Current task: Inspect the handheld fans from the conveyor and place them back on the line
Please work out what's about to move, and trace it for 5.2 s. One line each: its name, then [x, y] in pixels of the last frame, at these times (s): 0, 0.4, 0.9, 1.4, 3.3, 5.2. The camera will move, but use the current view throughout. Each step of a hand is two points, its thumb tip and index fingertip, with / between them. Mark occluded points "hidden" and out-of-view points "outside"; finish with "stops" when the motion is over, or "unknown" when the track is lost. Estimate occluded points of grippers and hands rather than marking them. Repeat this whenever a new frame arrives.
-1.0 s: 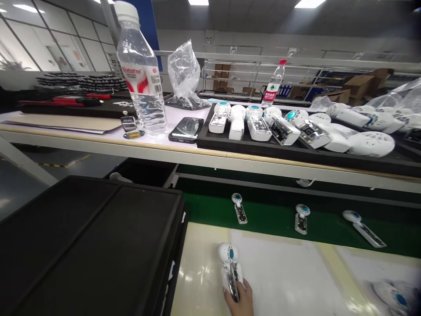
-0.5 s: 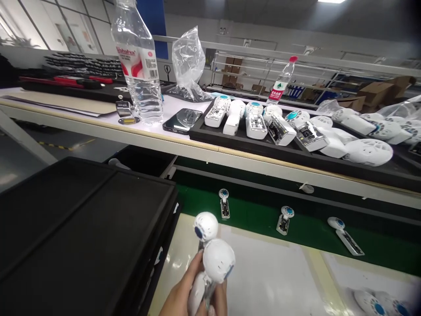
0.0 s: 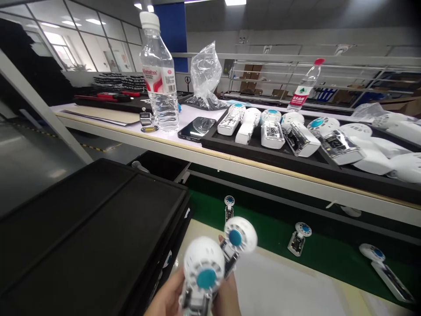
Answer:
white handheld fan with clear handle: [234, 248] [199, 272] [139, 284] [97, 268] [126, 199] [126, 199]
white handheld fan with clear handle: [200, 288] [150, 281] [95, 302] [40, 278] [121, 189] [121, 189]
white handheld fan with clear handle: [229, 208] [229, 208] [229, 208] [229, 208] [225, 212] [141, 268]
white handheld fan with clear handle: [299, 239] [299, 239] [299, 239] [299, 239] [299, 239] [190, 278]
left hand: [194, 278]/[199, 256] [147, 243]/[166, 265] [98, 255]/[120, 265] [48, 241]/[72, 250] unknown
right hand: [214, 262]/[206, 249] [204, 258]/[195, 251] [166, 243]/[131, 263] [130, 230]/[81, 254] [222, 211]/[230, 216] [195, 271]/[176, 276]

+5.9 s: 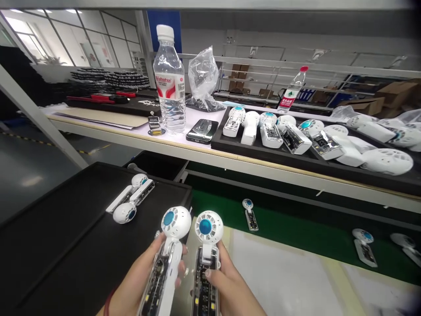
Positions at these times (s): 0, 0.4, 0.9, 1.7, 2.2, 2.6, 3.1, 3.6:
white handheld fan with clear handle: [164, 262] [170, 250] [158, 223] [147, 199] stops
white handheld fan with clear handle: [207, 263] [207, 260] [185, 227] [161, 205] [158, 208] [158, 208] [158, 208] [162, 203]
white handheld fan with clear handle: [250, 214] [250, 214] [250, 214] [222, 199] [215, 208] [208, 216] [204, 236] [193, 230]
left hand: [171, 236]/[183, 243] [165, 224]/[168, 200] [164, 215]/[161, 192] [156, 213]/[160, 198] unknown
right hand: [204, 268]/[211, 233] [219, 230]/[202, 224] [189, 239]/[183, 219] [218, 198]/[224, 193] [209, 210]/[211, 212] unknown

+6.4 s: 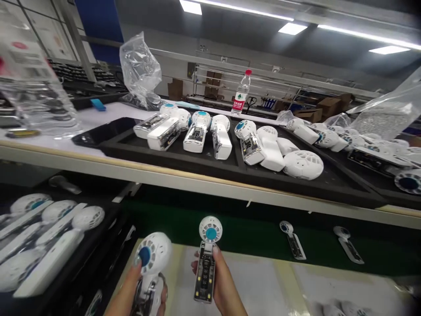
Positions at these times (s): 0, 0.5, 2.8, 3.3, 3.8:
white handheld fan with clear handle: [150, 276] outside hidden hidden hidden
white handheld fan with clear handle: [207, 259] outside outside hidden hidden
left hand: [144, 249]/[165, 253] [60, 312]/outside unknown
right hand: [217, 245]/[205, 245] [161, 295]/[136, 315] [116, 310]/[136, 278] unknown

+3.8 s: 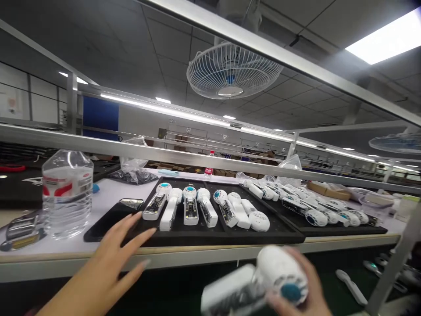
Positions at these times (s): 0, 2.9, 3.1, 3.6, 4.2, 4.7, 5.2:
white handheld fan with clear handle: hidden [239, 309] [228, 308] outside hidden hidden hidden

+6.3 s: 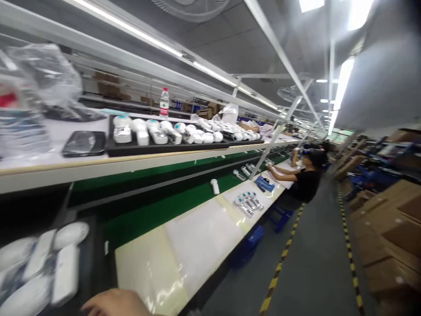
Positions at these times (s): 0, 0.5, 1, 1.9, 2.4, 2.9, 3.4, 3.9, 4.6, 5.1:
white handheld fan with clear handle: [242, 207] [242, 207] [227, 216] [182, 243] [164, 259] [164, 261] [157, 261] outside outside outside
white handheld fan with clear handle: [247, 204] [247, 204] [247, 201] [194, 233] [177, 249] stops
white handheld fan with clear handle: [252, 202] [252, 202] [252, 199] [203, 238] [191, 255] [190, 250] stops
white handheld fan with clear handle: [257, 200] [257, 200] [257, 198] [211, 232] [199, 247] [200, 241] stops
white handheld fan with clear handle: [215, 186] [215, 186] [215, 186] [215, 186] [215, 186] [192, 196] [188, 210] [138, 271] [119, 294] [113, 295]

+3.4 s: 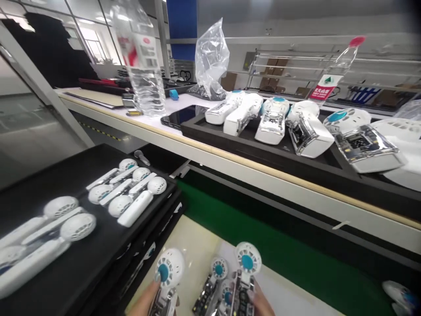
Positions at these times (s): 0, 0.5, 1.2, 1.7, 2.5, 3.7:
white handheld fan with clear handle: [166, 283] [66, 301] outside [3, 301] [72, 273] [46, 288]
white handheld fan with clear handle: [245, 279] [119, 315] outside outside [52, 308] [3, 285]
left hand: [159, 269]/[176, 282] [67, 274]/[103, 270] outside/[43, 266] outside/[35, 254] outside/[52, 285] [87, 222]/[94, 207]
right hand: [250, 289]/[240, 275] [145, 271]/[119, 287] [71, 302]/outside [55, 297]/[49, 299] [47, 291]/[94, 256] [76, 259]/[112, 233]

